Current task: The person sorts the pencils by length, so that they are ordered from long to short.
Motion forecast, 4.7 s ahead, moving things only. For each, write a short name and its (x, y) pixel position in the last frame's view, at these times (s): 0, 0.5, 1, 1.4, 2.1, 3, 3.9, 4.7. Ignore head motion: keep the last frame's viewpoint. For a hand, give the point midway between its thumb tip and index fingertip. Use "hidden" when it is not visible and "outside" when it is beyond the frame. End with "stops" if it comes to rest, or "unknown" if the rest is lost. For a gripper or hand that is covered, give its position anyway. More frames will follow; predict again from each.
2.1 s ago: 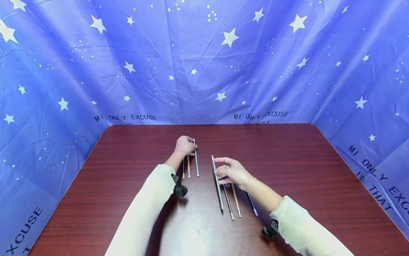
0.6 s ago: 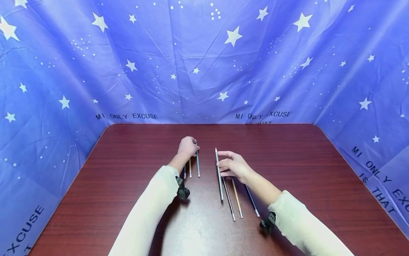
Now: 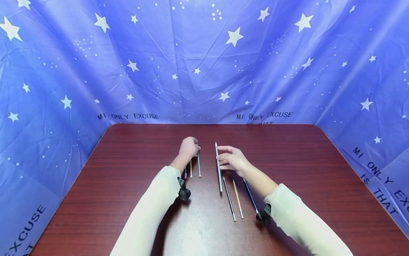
teal pencil: (219, 167) (218, 165) (216, 160) (214, 158) (211, 156) (206, 157) stops
right hand: (220, 154) (220, 151) (217, 147) (216, 146) (212, 146) (206, 148) stops

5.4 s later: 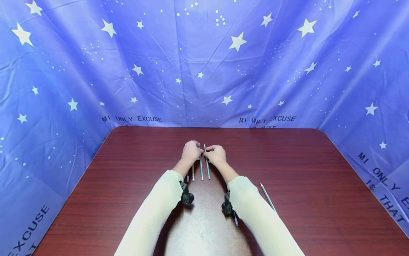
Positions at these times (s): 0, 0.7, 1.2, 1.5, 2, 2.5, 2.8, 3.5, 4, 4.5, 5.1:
black striped pencil: (235, 218) (235, 218) (235, 218) (235, 218) (235, 218) (235, 218) (235, 218) (238, 207) (235, 208) (227, 206) (225, 205)
left hand: (204, 149) (208, 146) (210, 148) (210, 151) (216, 160) (225, 179) (228, 187) (232, 187) (231, 187) (228, 187) (228, 184)
right hand: (207, 152) (211, 150) (219, 150) (224, 153) (231, 161) (239, 172) (245, 179) (250, 188) (250, 190) (251, 191) (248, 186)

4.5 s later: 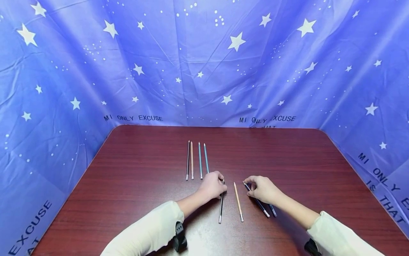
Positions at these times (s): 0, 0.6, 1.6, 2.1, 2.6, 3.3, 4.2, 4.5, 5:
black striped pencil: (222, 202) (220, 201) (221, 191) (221, 188) (221, 185) (220, 178) (217, 161) stops
dark blue pencil: (256, 200) (252, 195) (245, 185) (244, 181) (242, 180) stops
left hand: (227, 186) (227, 183) (223, 172) (223, 170) (223, 166) (221, 160) (219, 145) stops
right hand: (250, 190) (247, 185) (244, 174) (243, 171) (242, 169) stops

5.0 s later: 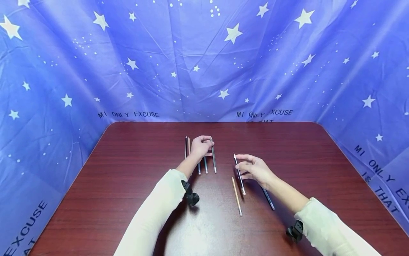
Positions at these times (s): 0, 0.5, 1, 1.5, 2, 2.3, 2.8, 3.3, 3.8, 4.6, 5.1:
dark blue pencil: (240, 174) (239, 174) (241, 172) (241, 171) (241, 168) (239, 164) (233, 159) (231, 157) (228, 156) (224, 157) (223, 157)
right hand: (239, 163) (240, 164) (242, 162) (242, 160) (243, 158) (240, 155) (234, 149) (232, 148) (230, 147) (224, 148) (223, 149)

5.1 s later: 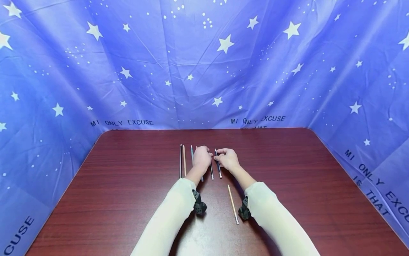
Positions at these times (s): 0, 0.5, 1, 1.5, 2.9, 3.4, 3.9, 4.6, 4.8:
left hand: (213, 153) (213, 153) (213, 153) (213, 152) (220, 170) (228, 189) (233, 195) stops
right hand: (218, 155) (217, 156) (217, 155) (218, 155) (244, 163) (254, 177) (257, 188) (257, 191) (258, 192)

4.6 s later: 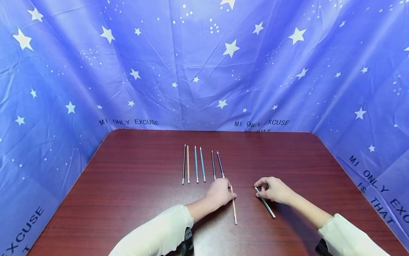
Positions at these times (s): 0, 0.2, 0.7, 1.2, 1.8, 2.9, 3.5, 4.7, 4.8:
yellow pencil: (233, 204) (229, 203) (228, 202) (227, 202) (228, 196) (232, 188) (233, 170) (234, 163) (233, 163)
gray-green pencil: (265, 202) (265, 201) (267, 200) (264, 195) (255, 192) (253, 188) (254, 186) stops
left hand: (236, 195) (234, 195) (237, 193) (233, 191) (231, 183) (234, 176) (235, 159) (236, 154) (236, 153)
right hand: (259, 193) (260, 193) (260, 194) (259, 188) (252, 184) (251, 180) (253, 178) stops

